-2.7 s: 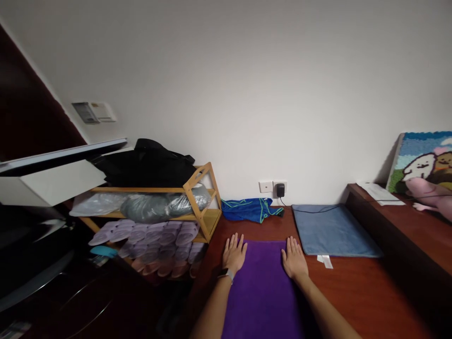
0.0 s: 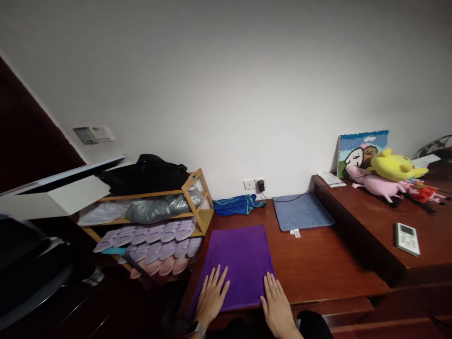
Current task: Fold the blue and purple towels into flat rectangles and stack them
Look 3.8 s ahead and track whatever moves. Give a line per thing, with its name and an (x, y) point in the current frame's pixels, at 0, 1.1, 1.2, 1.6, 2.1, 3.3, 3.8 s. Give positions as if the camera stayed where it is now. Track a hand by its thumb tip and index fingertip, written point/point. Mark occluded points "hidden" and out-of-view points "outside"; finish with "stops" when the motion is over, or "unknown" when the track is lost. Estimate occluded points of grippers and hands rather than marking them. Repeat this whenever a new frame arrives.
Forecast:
purple towel: (237, 266) (237, 266) (237, 266) (237, 266) (231, 283) (308, 220) (321, 254)
light blue towel: (301, 211) (311, 238) (314, 246) (317, 256) stops
left hand: (228, 283)/(227, 267) (227, 283)/(226, 268) (225, 284)/(225, 270) (202, 322)/(207, 301) (180, 327)/(192, 312) (264, 193)/(268, 192) (290, 282)/(298, 283)
right hand: (261, 298)/(264, 279) (299, 264)/(299, 250) (302, 275)/(302, 259) (280, 306)/(272, 286) (281, 307)/(268, 300) (361, 179)/(352, 180) (373, 272)/(362, 268)

